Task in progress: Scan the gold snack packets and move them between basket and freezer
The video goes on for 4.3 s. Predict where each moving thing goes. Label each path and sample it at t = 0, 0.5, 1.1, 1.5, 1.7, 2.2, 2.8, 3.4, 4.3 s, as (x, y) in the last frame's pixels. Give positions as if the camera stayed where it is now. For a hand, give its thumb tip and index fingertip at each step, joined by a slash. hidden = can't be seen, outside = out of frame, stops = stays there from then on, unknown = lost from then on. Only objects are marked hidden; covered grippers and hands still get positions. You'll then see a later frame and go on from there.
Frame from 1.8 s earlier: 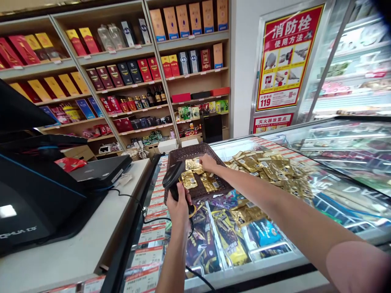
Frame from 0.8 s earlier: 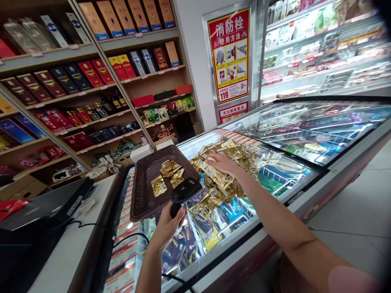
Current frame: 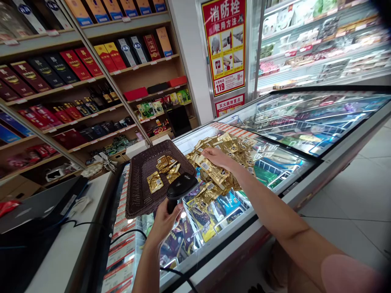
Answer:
black handheld barcode scanner: (180, 189) (170, 186) (113, 170) (124, 161) (134, 160) (152, 154) (157, 155) (160, 155) (146, 158)
gold snack packet: (206, 164) (209, 155) hidden hidden hidden hidden hidden hidden hidden
gold snack packet: hidden hidden (162, 166) (159, 164) (166, 154) (187, 134) (189, 141) (189, 143) (209, 147)
left hand: (183, 202)/(181, 208) (173, 198)/(173, 200) (120, 170)/(125, 177) (129, 163)/(133, 171) (139, 163)/(140, 171) (157, 160)/(157, 168) (162, 160)/(161, 168) (166, 163)/(163, 169) (153, 163)/(150, 172)
right hand: (202, 153)/(204, 159) (209, 150)/(210, 148) (162, 165)/(167, 164) (150, 161)/(156, 162) (169, 154)/(171, 152) (194, 134)/(198, 129) (195, 141)/(196, 138) (195, 141)/(195, 139) (217, 144)/(217, 141)

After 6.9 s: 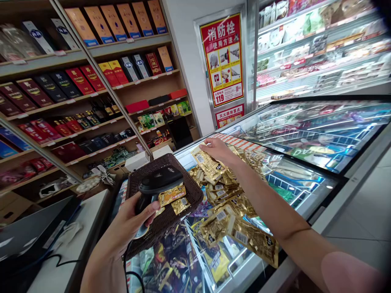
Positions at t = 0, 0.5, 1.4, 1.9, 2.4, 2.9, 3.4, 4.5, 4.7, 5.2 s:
black handheld barcode scanner: (157, 184) (161, 184) (165, 182) (138, 182) (109, 188) (108, 184) (156, 176) (172, 179) (175, 179) (166, 178)
gold snack packet: (207, 164) (208, 164) (211, 156) (219, 158) hidden hidden hidden hidden hidden hidden
gold snack packet: (172, 195) (172, 195) (172, 195) (172, 195) (167, 200) (182, 175) (203, 154) (202, 155) (203, 156) (215, 150)
left hand: (159, 201)/(153, 209) (165, 200)/(159, 208) (170, 196)/(162, 205) (151, 187)/(146, 190) (123, 197)/(119, 198) (120, 190)/(121, 195) (166, 183)/(164, 189) (181, 188)/(176, 194) (183, 189)/(178, 194) (174, 188)/(169, 196)
right hand: (199, 146)/(204, 150) (198, 147)/(203, 150) (214, 142)/(215, 139) (227, 153)/(229, 147) (174, 207)/(171, 200) (187, 167)/(188, 168) (207, 151)/(208, 150) (206, 151)/(208, 151) (205, 151)/(208, 151) (219, 146)/(219, 147)

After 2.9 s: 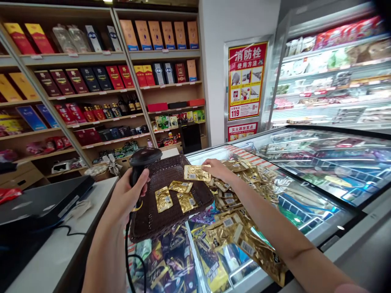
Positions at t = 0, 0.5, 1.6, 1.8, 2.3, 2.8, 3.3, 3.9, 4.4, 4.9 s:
black handheld barcode scanner: (143, 163) (181, 166) (193, 172) (195, 172) (189, 170) (139, 173) (113, 183) (130, 170) (180, 172) (179, 172)
gold snack packet: (197, 173) (220, 158) (220, 159) (220, 159) (231, 157) (227, 166) hidden hidden hidden hidden
gold snack packet: (164, 199) (164, 199) (164, 199) (164, 199) (164, 199) (164, 199) (165, 202) (194, 190) (213, 161) (213, 163)
left hand: (153, 170)/(149, 176) (190, 173)/(184, 180) (202, 181)/(194, 187) (203, 183)/(196, 188) (196, 180)/(188, 187) (150, 180)/(141, 189) (124, 185)/(120, 193) (143, 175)/(139, 184) (188, 182)/(181, 190) (187, 183)/(181, 190)
right hand: (202, 167)/(203, 168) (224, 155)/(226, 156) (223, 156)/(226, 156) (223, 156)/(225, 156) (235, 154)/(236, 154) (228, 161)/(230, 161) (165, 211)/(158, 192) (195, 185)/(199, 179) (213, 159)/(215, 157) (214, 160)/(217, 157)

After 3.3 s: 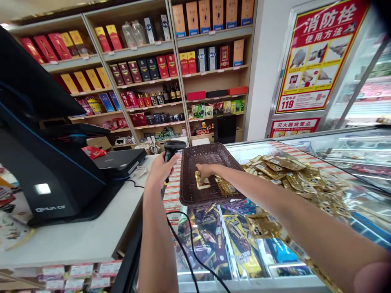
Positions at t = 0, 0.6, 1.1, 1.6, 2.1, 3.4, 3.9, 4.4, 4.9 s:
black handheld barcode scanner: (172, 151) (191, 140) (230, 153) (229, 152) (233, 155) (184, 149) (189, 149) (215, 150) (225, 152)
gold snack packet: (202, 180) (242, 172) (277, 145) (275, 148) (274, 148) hidden hidden hidden hidden
gold snack packet: (215, 171) (215, 171) (215, 171) (215, 171) (215, 171) (212, 171) (218, 158) (252, 157) (258, 159)
left hand: (181, 153)/(175, 160) (202, 146)/(194, 154) (238, 163)/(228, 169) (238, 163)/(228, 169) (241, 166)/(231, 171) (192, 155)/(185, 163) (197, 154)/(190, 162) (223, 158)/(213, 165) (231, 162)/(221, 169)
right hand: (202, 187)/(195, 170) (239, 170)/(242, 165) (263, 147)/(265, 146) (263, 149)/(267, 146) (262, 149)/(267, 147) (221, 174)/(208, 170) (220, 160)/(221, 157) (257, 146)/(259, 151) (264, 145)/(264, 151)

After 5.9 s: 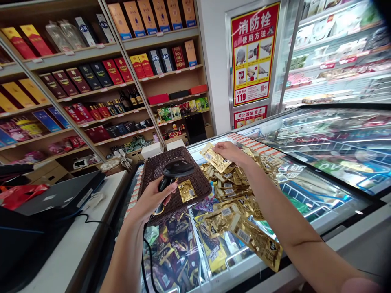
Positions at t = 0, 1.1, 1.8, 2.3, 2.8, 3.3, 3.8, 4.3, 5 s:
black handheld barcode scanner: (175, 173) (159, 180) (141, 178) (142, 174) (164, 171) (172, 170) (176, 170) (168, 168) (120, 197)
gold snack packet: (187, 190) (187, 190) (189, 192) (182, 182) (206, 153) (208, 154) (208, 153) (219, 161) hidden
left hand: (179, 184)/(174, 190) (166, 183)/(161, 191) (148, 182)/(146, 190) (151, 179)/(148, 188) (170, 177)/(169, 183) (179, 176)/(176, 183) (184, 179)/(179, 185) (175, 175)/(172, 182) (125, 199)/(134, 203)
right hand: (210, 149)/(213, 153) (211, 160)/(212, 156) (196, 188)/(182, 192) (190, 180)/(188, 179) (210, 148)/(212, 153) (212, 148)/(213, 152) (213, 147)/(214, 151) (224, 156)/(225, 155) (195, 201)/(202, 186)

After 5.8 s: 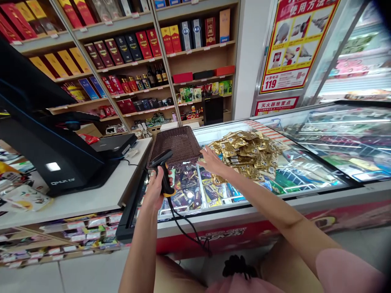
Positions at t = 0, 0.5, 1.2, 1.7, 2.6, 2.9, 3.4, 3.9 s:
black handheld barcode scanner: (163, 166) (244, 172) (296, 191) (263, 178) (222, 150) (222, 154) (217, 158) (217, 159)
gold snack packet: hidden hidden (246, 185) (208, 151) (179, 142) (174, 139) (177, 143) (182, 144)
left hand: (164, 166)/(170, 169) (231, 178)/(241, 174) (243, 182)/(236, 177) (202, 152)/(200, 154) (172, 143)/(173, 142) (168, 145)/(169, 139) (168, 146)/(170, 142) (173, 146)/(175, 143)
right hand: (196, 163)/(198, 153) (235, 188)/(236, 178) (284, 199)/(286, 200) (254, 188)/(257, 184) (217, 152)/(215, 154) (216, 157)/(213, 158) (215, 168)/(216, 168) (215, 169)/(217, 171)

